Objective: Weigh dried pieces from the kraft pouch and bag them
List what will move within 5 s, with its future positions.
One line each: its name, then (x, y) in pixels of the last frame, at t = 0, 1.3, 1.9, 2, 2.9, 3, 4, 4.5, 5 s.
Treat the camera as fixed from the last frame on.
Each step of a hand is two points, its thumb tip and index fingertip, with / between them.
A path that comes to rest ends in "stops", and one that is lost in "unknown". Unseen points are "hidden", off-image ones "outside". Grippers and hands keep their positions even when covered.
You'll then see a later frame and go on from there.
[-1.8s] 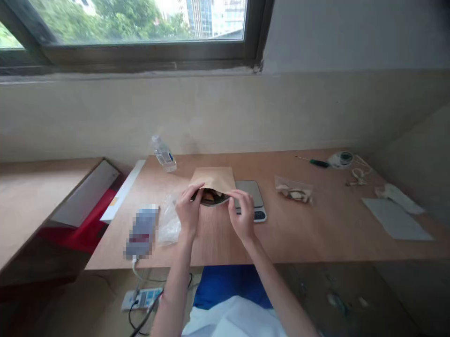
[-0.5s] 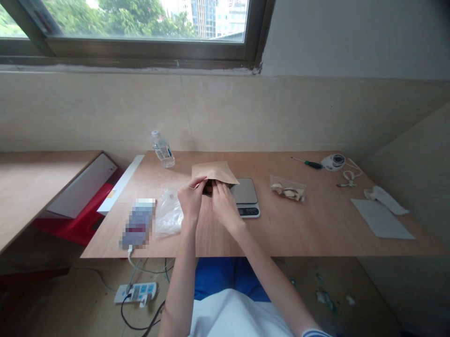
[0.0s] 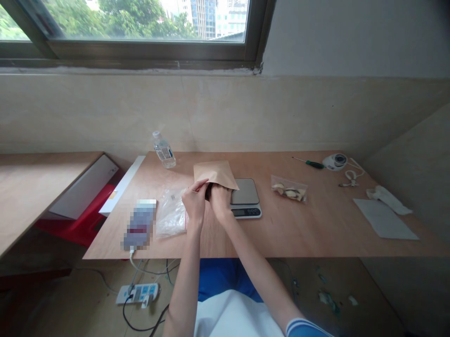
right hand: (212, 187)/(211, 183) (249, 195)/(247, 190) (221, 206)/(211, 196) (213, 204)/(204, 192) (209, 198)/(205, 194) (210, 201)/(204, 196) (240, 195)/(237, 189) (210, 193)/(210, 184) (212, 192)/(214, 183)

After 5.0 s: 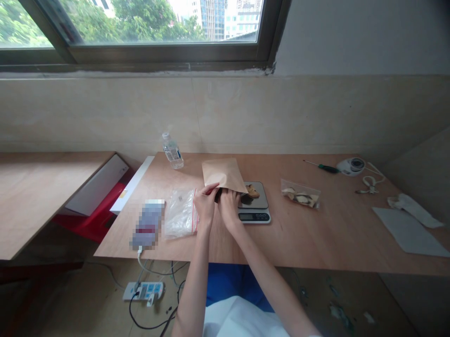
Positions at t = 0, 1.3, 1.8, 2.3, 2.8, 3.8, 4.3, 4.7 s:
pale dried slice: hidden (226, 204) (263, 196) (259, 198) stops
brown dried strip: hidden hidden hidden hidden hidden hidden (230, 206) (245, 202)
right hand: (219, 194)/(221, 186) (229, 217)/(223, 211) (263, 205)/(261, 200) (247, 219)/(239, 214) (220, 207)/(214, 194) unknown

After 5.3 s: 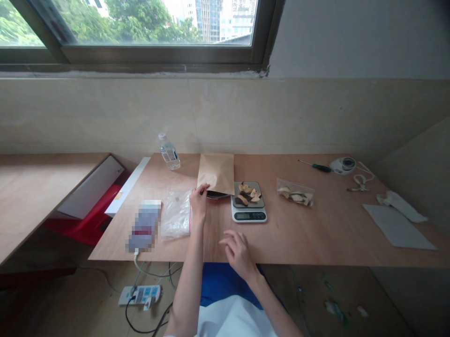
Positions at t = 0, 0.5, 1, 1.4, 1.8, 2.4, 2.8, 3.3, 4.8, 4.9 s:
clear zip bag with red strip: (176, 214) (176, 214) (176, 213) (177, 213) (177, 213) (177, 212) (183, 204) (213, 191) (229, 210) (230, 211)
left hand: (205, 189)/(210, 185) (191, 206)/(188, 199) (186, 205)/(188, 205) (186, 203)/(186, 202) (186, 203)/(186, 202) (185, 203)/(186, 201) (195, 202)/(195, 201) (226, 209)/(224, 196) (220, 202)/(220, 208) (222, 202)/(222, 207)
right hand: (231, 243)/(221, 243) (233, 247)/(223, 249) (233, 245)/(223, 246) (222, 213)/(225, 198) (212, 203)/(214, 190) unknown

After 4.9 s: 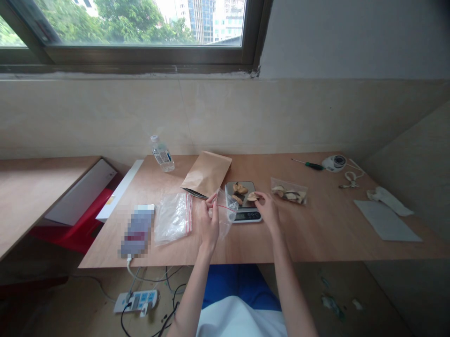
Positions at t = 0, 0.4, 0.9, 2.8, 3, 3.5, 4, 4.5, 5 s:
tan dried slice: (240, 188) (240, 188) (240, 188) (240, 188) (240, 188) (238, 189) (240, 189) (222, 210) hidden
dark dried slice: hidden hidden hidden (244, 197) (247, 196) (223, 207) stops
pale dried slice: (252, 197) (236, 199) hidden hidden hidden hidden hidden hidden hidden
left hand: (216, 203)/(216, 209) (219, 203)/(220, 198) (210, 204)/(213, 205) (209, 205)/(211, 198) (208, 204)/(210, 199) (207, 205)/(210, 205) (203, 206)/(206, 210) stops
right hand: (257, 199)/(254, 193) (241, 200)/(231, 197) (240, 200)/(232, 195) (243, 197)/(240, 187) (247, 196)/(243, 188) (243, 191)/(238, 185) (238, 190)/(238, 185) (234, 194)/(228, 195) (225, 218)/(235, 198)

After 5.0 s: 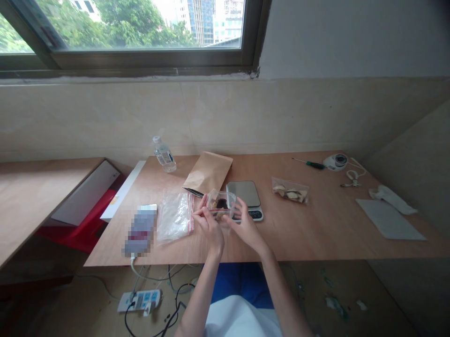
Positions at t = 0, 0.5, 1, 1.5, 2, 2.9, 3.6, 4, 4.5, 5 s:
clear zip bag with red strip: (221, 209) (232, 210) (240, 214) (242, 215) (242, 213) (243, 216) (246, 217) (246, 214) (245, 215) (244, 219)
dark dried slice: (221, 204) (225, 208) (234, 209) (237, 211) (236, 211) (238, 213) (240, 217) (239, 212) hidden hidden
left hand: (205, 208)/(207, 211) (216, 203)/(207, 197) (218, 202)/(220, 203) (218, 203)/(220, 204) (218, 204)/(219, 206) (220, 205)/(223, 208) (228, 209)/(228, 210) (232, 206)/(232, 208) (233, 209)/(233, 209) (243, 216)/(244, 216)
right hand: (226, 217)/(236, 197) (249, 203)/(239, 207) (263, 204)/(258, 204) (269, 206)/(263, 206) (269, 205)/(262, 204) (262, 207)/(258, 208) (265, 207)/(264, 208) (262, 207)/(259, 209) (262, 206)/(260, 203) (245, 213)/(242, 219)

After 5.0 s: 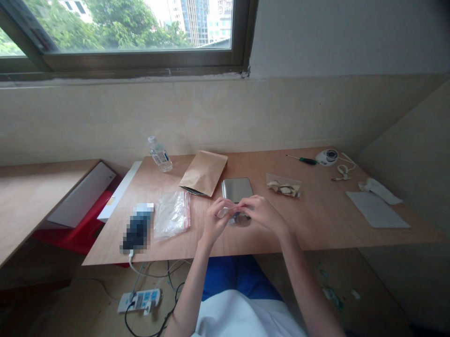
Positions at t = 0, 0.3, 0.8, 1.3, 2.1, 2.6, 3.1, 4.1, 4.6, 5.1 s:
kraft paper pouch: (204, 173) (204, 173) (204, 173) (204, 173) (204, 173) (204, 173) (204, 173) (206, 172) (212, 181) (212, 183)
clear zip bag with red strip: (238, 213) (236, 213) (236, 212) (237, 210) (289, 193) (300, 196) stops
smartphone with charging cable: (138, 227) (138, 227) (138, 227) (138, 227) (138, 227) (136, 226) (121, 231) stops
left hand: (236, 209)/(237, 210) (232, 207)/(233, 207) (224, 204)/(225, 206) (219, 199)/(223, 203) (161, 209)/(142, 207) (151, 222)/(126, 222) (136, 225)/(110, 222) (189, 183)/(196, 178) (203, 181)/(205, 179) (208, 193)/(210, 190)
right hand: (238, 207)/(236, 213) (238, 206)/(234, 210) (244, 206)/(240, 211) (254, 203)/(251, 208) (304, 181)/(306, 183) (284, 193)/(296, 185) (282, 195)/(291, 187) (231, 232)/(222, 227) (209, 203)/(206, 202) unknown

